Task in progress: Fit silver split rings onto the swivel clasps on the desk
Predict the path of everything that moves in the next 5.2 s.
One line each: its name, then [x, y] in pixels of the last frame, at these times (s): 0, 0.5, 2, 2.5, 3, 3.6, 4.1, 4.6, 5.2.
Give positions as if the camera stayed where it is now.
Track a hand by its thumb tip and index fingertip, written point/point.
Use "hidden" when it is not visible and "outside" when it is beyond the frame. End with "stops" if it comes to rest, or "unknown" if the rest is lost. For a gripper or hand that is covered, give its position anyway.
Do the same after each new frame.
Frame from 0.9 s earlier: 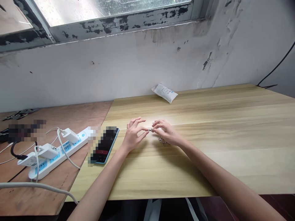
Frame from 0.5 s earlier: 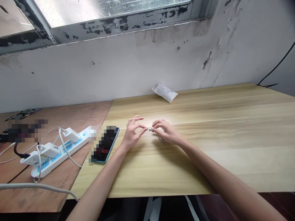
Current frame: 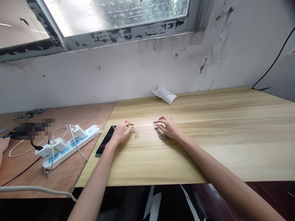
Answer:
silver swivel clasp: hidden [169, 134] [151, 126] [150, 128] [150, 131] [153, 128] [153, 130] stops
left hand: [133, 126]/[134, 126] [137, 129]/[138, 131] [149, 130]/[150, 130] [150, 130]/[148, 128] [150, 130]/[149, 127] [149, 129]/[150, 129] stops
right hand: [157, 124]/[155, 124] [170, 132]/[169, 134] [151, 127]/[149, 130] [149, 131]/[149, 133] [152, 134]/[151, 136] [155, 129]/[155, 130] [155, 130]/[155, 131] [151, 132]/[151, 131] [150, 131]/[148, 131]

